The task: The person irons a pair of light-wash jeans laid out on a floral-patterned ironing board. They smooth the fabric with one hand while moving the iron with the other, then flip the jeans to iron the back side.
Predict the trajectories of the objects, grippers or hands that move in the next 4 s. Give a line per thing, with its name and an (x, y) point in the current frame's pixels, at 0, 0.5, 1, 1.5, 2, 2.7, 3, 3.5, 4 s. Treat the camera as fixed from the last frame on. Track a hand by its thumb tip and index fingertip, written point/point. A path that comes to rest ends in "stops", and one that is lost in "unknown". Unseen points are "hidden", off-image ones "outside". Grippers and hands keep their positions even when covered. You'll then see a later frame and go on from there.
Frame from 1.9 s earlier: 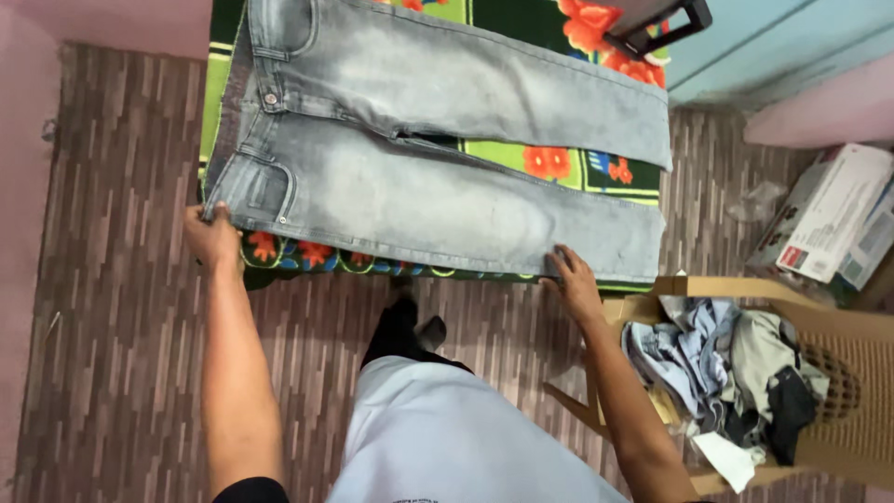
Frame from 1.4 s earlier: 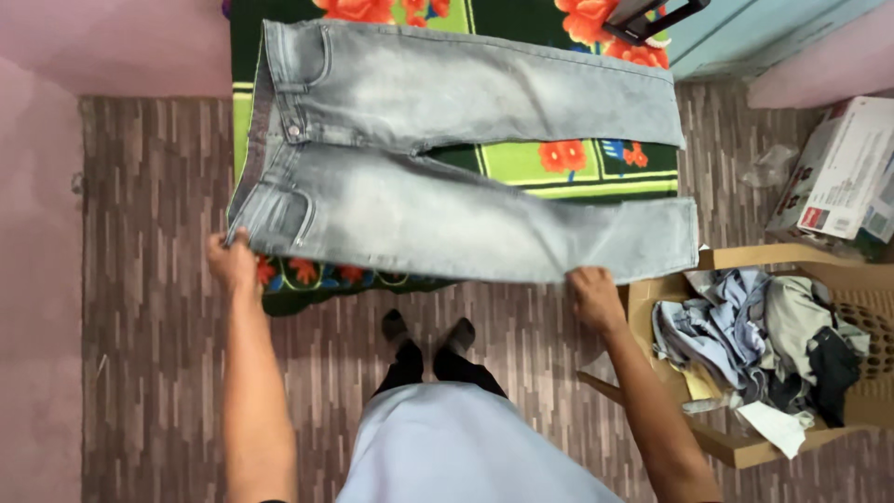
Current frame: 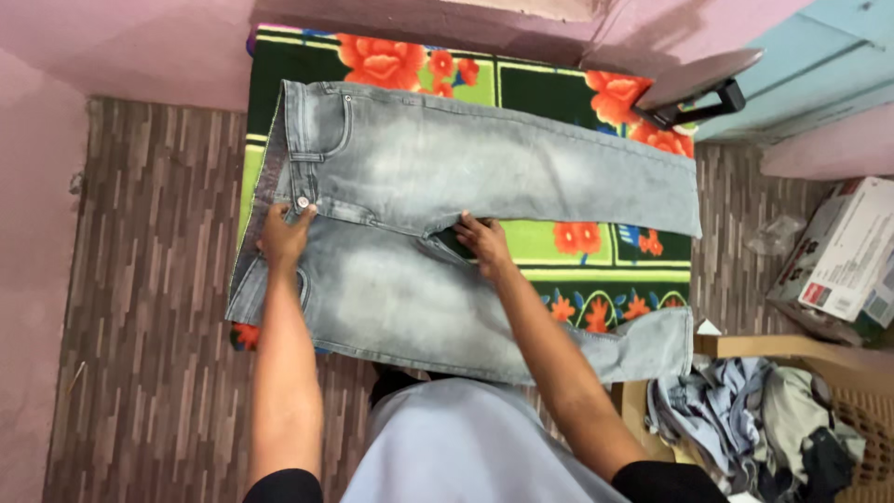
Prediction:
left hand: (314, 207)/(287, 203) (312, 202)/(290, 207) (312, 149)/(295, 150) (350, 145)/(316, 120) (430, 215)/(409, 150) (360, 138)/(334, 105) (360, 133)/(329, 98) (406, 175)/(387, 131) (438, 229)/(436, 191)
right hand: (467, 214)/(471, 216) (473, 215)/(485, 219) (452, 187)/(462, 154) (465, 157)/(479, 125) (424, 181)/(435, 142) (385, 149)/(381, 112) (382, 150)/(386, 107) (421, 200)/(424, 163) (482, 206)/(499, 171)

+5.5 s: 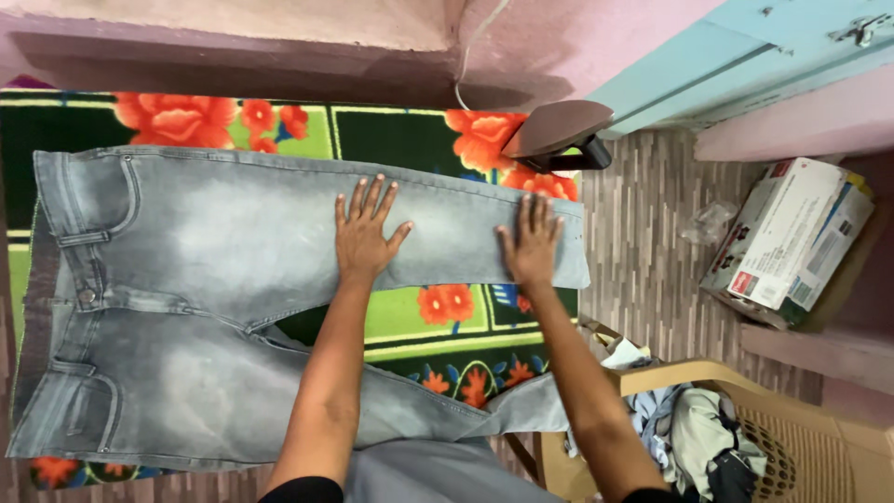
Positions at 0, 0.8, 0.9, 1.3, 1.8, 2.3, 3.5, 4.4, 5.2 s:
clothes iron with black handle: (559, 137) (559, 137) (545, 145) (535, 141) (403, 271) (263, 290) (145, 291) (165, 311) (182, 294)
left hand: (411, 226)/(394, 185) (428, 251)/(397, 204) (420, 236)/(396, 200) (396, 252)/(383, 209) (297, 305)/(262, 283) (263, 347)/(243, 337) (176, 350)/(136, 326) (166, 351)/(132, 327) (166, 351)/(129, 328)
right hand: (499, 227)/(528, 194) (553, 184)/(597, 163) (553, 170)/(591, 152) (544, 138)/(561, 127) (407, 262)/(414, 239) (275, 281)/(272, 252) (159, 269)/(183, 245) (206, 288)/(223, 261) (217, 272)/(236, 246)

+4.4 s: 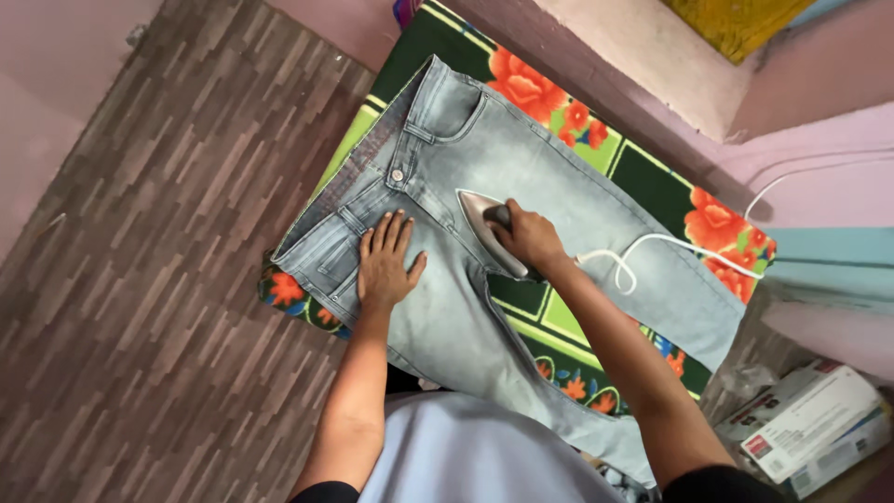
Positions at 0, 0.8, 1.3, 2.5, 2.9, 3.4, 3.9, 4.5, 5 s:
clothes iron with black handle: (497, 232) (515, 226) (521, 228) (509, 161) (546, 196) (559, 171) (478, 178) (486, 191) (515, 238)
left hand: (425, 253)/(409, 218) (426, 253)/(409, 219) (422, 256)/(406, 222) (450, 216)/(427, 172) (448, 208)/(424, 164) (447, 208)/(420, 162) (422, 193)/(391, 161) (427, 194)/(393, 161) (423, 190)/(406, 165)
right hand: (488, 224)/(508, 211) (505, 218)/(526, 205) (511, 216)/(532, 204) (500, 140)/(522, 131) (535, 176)/(558, 171) (549, 150)/(569, 140) (469, 181)/(482, 162) (475, 186)/(492, 173) (506, 235)/(521, 222)

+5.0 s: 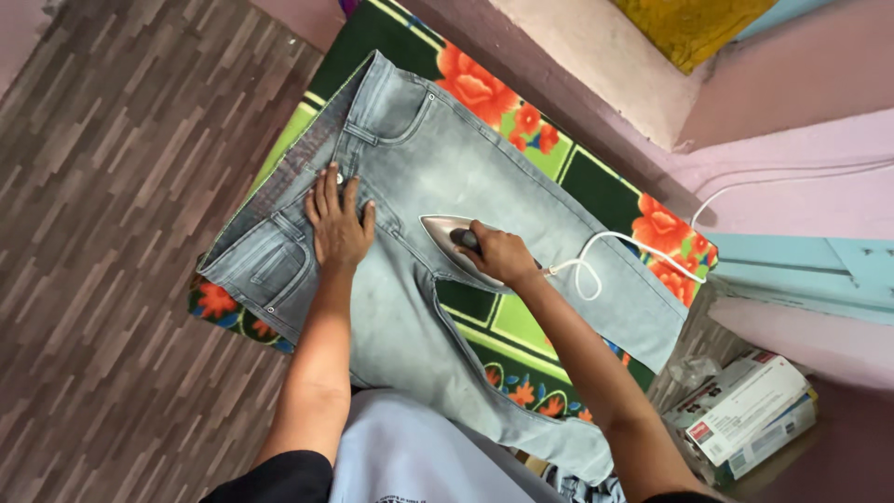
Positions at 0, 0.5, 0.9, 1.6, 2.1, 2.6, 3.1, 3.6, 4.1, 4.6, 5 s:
clothes iron with black handle: (467, 250) (460, 263) (434, 210) (448, 171) (465, 150) (524, 239) (504, 181) (530, 207) (584, 245) (511, 268) (592, 308)
left hand: (373, 200)/(354, 173) (371, 196)/(349, 173) (367, 201)/(370, 170) (366, 195)/(358, 166) (384, 202)/(360, 167) (383, 201)/(360, 168) (451, 236)/(437, 178) (451, 241)/(433, 172) (453, 244)/(421, 175) (444, 292)/(451, 282) (434, 289)/(443, 273)
right hand: (457, 247)/(473, 232) (454, 264)/(471, 251) (427, 205)/(447, 195) (440, 166)/(459, 151) (458, 130)/(481, 124) (515, 229)/(534, 221) (499, 163)/(519, 154) (525, 188)/(545, 180) (584, 222)/(605, 224) (506, 276)/(510, 253) (589, 313)/(592, 296)

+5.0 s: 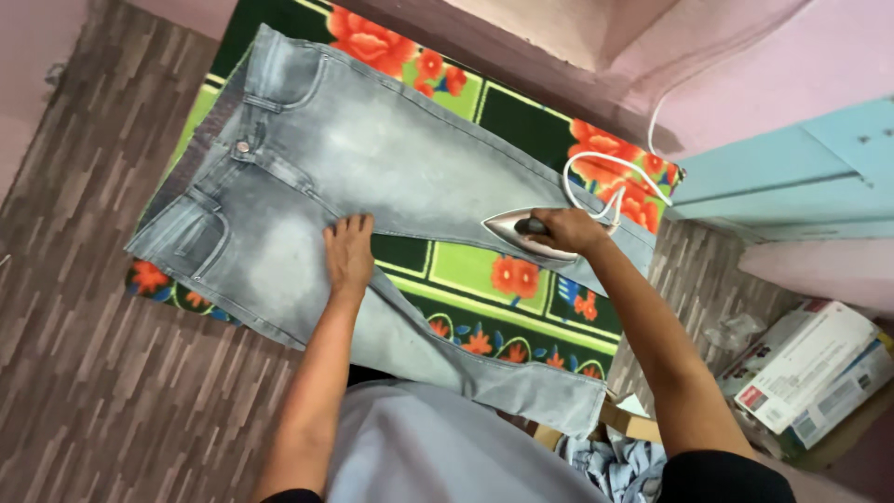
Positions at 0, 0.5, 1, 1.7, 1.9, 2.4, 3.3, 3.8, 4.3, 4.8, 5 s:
clothes iron with black handle: (531, 233) (479, 222) (538, 223) (562, 212) (595, 232) (509, 219) (410, 206) (312, 148) (328, 146) (327, 90) (326, 126)
left hand: (362, 237)/(367, 220) (401, 225)/(375, 215) (420, 229)/(438, 194) (467, 228)/(441, 193) (462, 227)/(439, 192) (406, 234)/(377, 209) (349, 234)/(332, 221) (288, 190)/(250, 157) (274, 173)/(246, 137) stops
right hand: (528, 238)/(530, 221) (473, 229)/(480, 211) (533, 217)/(546, 206) (554, 199)/(572, 190) (587, 220)/(606, 211) (502, 222)/(508, 201) (400, 204)/(410, 187) (296, 142)/(315, 128) (315, 132)/(342, 129) (309, 69)/(335, 63) (311, 103)/(339, 100)

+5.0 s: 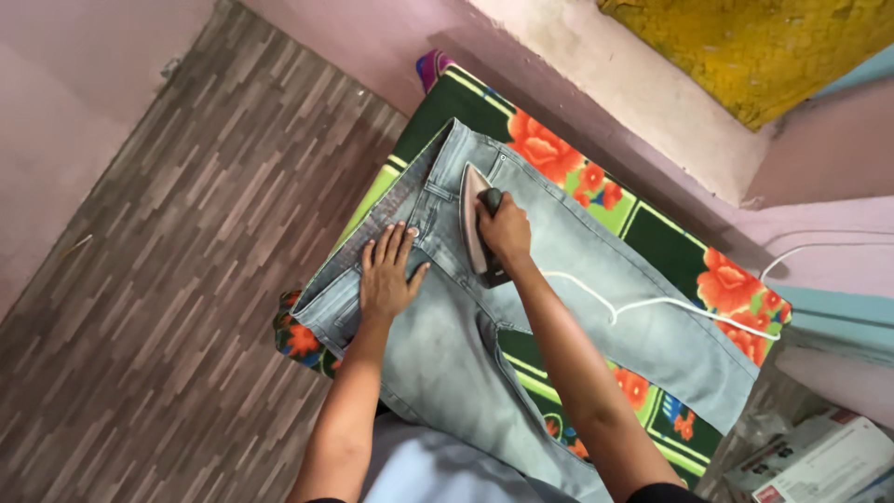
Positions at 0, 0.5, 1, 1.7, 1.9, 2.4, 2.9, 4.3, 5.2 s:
clothes iron with black handle: (483, 224) (495, 259) (509, 294) (532, 246) (539, 224) (469, 188) (465, 194) (400, 254) (470, 260)
left hand: (427, 263)/(411, 225) (428, 267)/(412, 230) (424, 265)/(410, 228) (425, 292)/(445, 259) (429, 292)/(437, 257) (430, 286)/(421, 250) (427, 285)/(421, 252) (340, 330)/(311, 310) (322, 337)/(308, 311)
right hand: (478, 202)/(500, 201) (491, 260)/(504, 244) (503, 294)/(516, 281) (527, 225)/(550, 222) (534, 198)/(555, 201) (459, 171)/(482, 162) (452, 180)/(472, 168) (386, 252)/(402, 233) (454, 252)/(474, 238)

